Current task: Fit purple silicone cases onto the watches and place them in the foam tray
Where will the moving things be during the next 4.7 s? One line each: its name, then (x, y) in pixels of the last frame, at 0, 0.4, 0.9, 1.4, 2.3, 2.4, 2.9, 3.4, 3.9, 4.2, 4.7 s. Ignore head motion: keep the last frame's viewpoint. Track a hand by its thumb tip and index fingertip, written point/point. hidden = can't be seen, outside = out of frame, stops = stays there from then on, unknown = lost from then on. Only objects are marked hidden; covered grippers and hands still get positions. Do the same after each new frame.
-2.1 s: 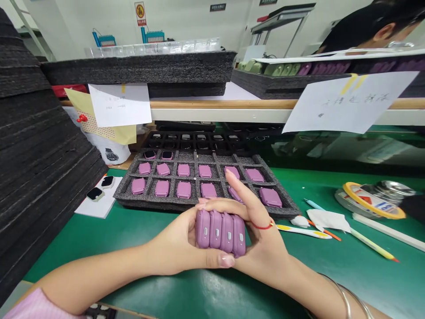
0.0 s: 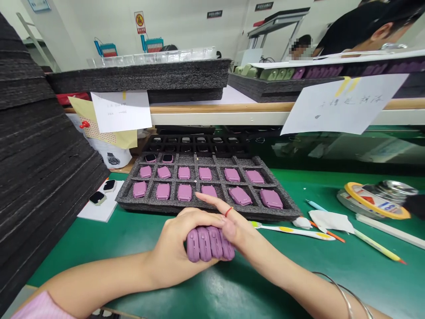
purple smartwatch: (226, 245) (228, 237) (209, 219) (210, 225) (208, 227) (207, 226) (207, 230) (246, 155) (239, 162) stops
purple smartwatch: (215, 243) (215, 233) (198, 223) (197, 226) (191, 231) (192, 232) (190, 232) (198, 226) (194, 225) stops
purple smartwatch: (204, 244) (206, 231) (190, 228) (190, 231) hidden hidden hidden hidden (185, 229) (183, 229) (183, 232)
purple smartwatch: (193, 245) (195, 229) (184, 225) (184, 225) (184, 228) (184, 226) (181, 230) (180, 231) (179, 232) (178, 231) hidden
left hand: (230, 258)/(227, 230) (239, 279)/(216, 201) (199, 206)/(216, 213) (197, 210)/(216, 219) (194, 210)/(212, 215) (197, 213)/(212, 216) (192, 204)/(218, 216) (203, 208)/(210, 215) (192, 194)/(206, 224) (194, 197)/(207, 221) (192, 197)/(213, 215)
right hand: (215, 226)/(196, 193) (199, 243)/(210, 182) (212, 224)/(220, 228) (221, 216)/(227, 224) (225, 253)/(207, 251) (213, 252)/(201, 231) (206, 246)/(203, 212) (242, 156)/(242, 151) (192, 245)/(195, 232) (200, 221)/(204, 226) (241, 198)/(242, 192)

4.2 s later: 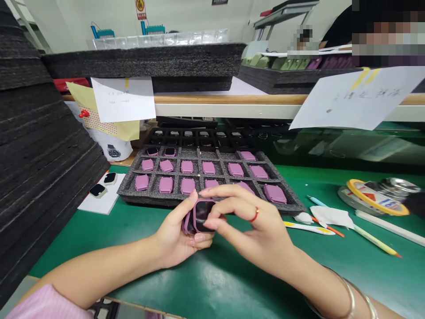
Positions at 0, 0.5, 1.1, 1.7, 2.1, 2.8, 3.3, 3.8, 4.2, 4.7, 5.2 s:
purple smartwatch: (205, 215) (207, 219) (204, 215) (210, 212) (225, 149) (226, 153) stops
purple smartwatch: (190, 222) (190, 222) (186, 221) (194, 218) (204, 225) (205, 206) (208, 213) (206, 215) (208, 214) (211, 216) (207, 144)
purple smartwatch: (185, 224) hidden hidden hidden hidden (190, 217) (190, 222) (190, 225) (191, 224) (190, 225) (203, 226)
left hand: (202, 190)/(215, 214) (201, 190)/(221, 208) (198, 190)/(217, 215) (202, 189)/(219, 209) (216, 207)/(216, 219) (199, 183)/(214, 208) (200, 187)/(220, 205) (197, 190)/(219, 208) (199, 189)/(217, 210) (200, 188)/(219, 210) (239, 232)/(217, 227)
right hand: (208, 214)/(213, 220) (253, 191)/(256, 185) (214, 239)/(202, 229) (210, 228)/(207, 197) (221, 152)/(220, 146) (206, 216)/(207, 218) (267, 178)/(271, 166) (247, 245)/(210, 237) (212, 228)/(205, 215) (208, 232)/(204, 199) (204, 152)/(205, 143)

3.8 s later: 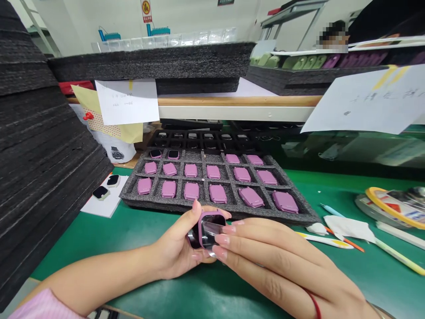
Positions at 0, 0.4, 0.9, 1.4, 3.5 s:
purple smartwatch: (212, 230) (211, 228) (212, 232) (212, 149) (210, 156)
purple smartwatch: (194, 236) (194, 235) (192, 236) (207, 235) (214, 230)
left hand: (201, 199)/(225, 218) (204, 198)/(223, 220) (205, 196)/(225, 220) (248, 247)/(222, 238) (204, 198)/(226, 218)
right hand: (257, 264)/(215, 252) (217, 241)/(210, 227) (212, 244)/(209, 209) (209, 155)/(210, 146) (242, 263)/(215, 250)

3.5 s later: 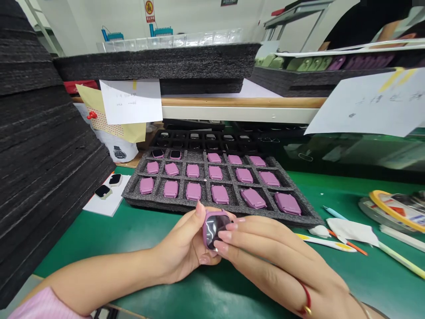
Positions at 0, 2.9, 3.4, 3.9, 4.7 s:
purple smartwatch: (216, 230) (194, 157) stops
stack of purple smartwatches: hidden (168, 137) (174, 142) (199, 177) (244, 241)
right hand: (246, 264)/(220, 250) (163, 143)/(163, 140) (168, 147)/(170, 145) (186, 186)/(185, 161) (225, 246)/(234, 189)

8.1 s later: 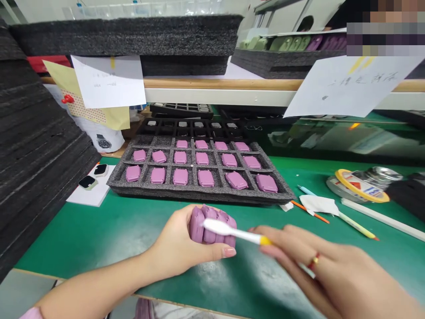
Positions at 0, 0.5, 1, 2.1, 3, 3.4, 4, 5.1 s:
white and yellow toothbrush: (256, 238) (258, 232) hidden (268, 221) (268, 221) (268, 221) (268, 221) hidden
stack of purple smartwatches: (212, 227) (214, 227) (215, 229) (206, 217) (204, 214) (204, 214) (203, 214) (267, 149)
left hand: (240, 253)/(219, 226) (237, 251)/(223, 220) (236, 255)/(222, 223) (230, 233)/(214, 207) (229, 229)/(212, 208) (227, 229)/(212, 209) (226, 227)/(211, 210) (292, 148)/(311, 123)

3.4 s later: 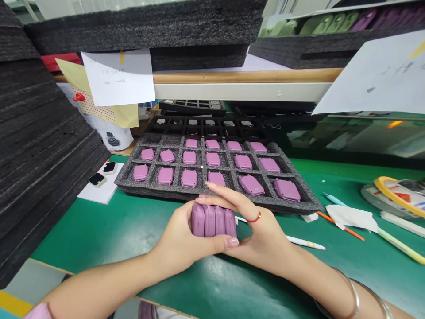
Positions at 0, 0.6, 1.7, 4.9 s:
stack of purple smartwatches: (214, 222) (213, 222) (298, 154) outside
left hand: (240, 242)/(223, 217) (239, 240)/(221, 217) (332, 153)/(360, 121) outside

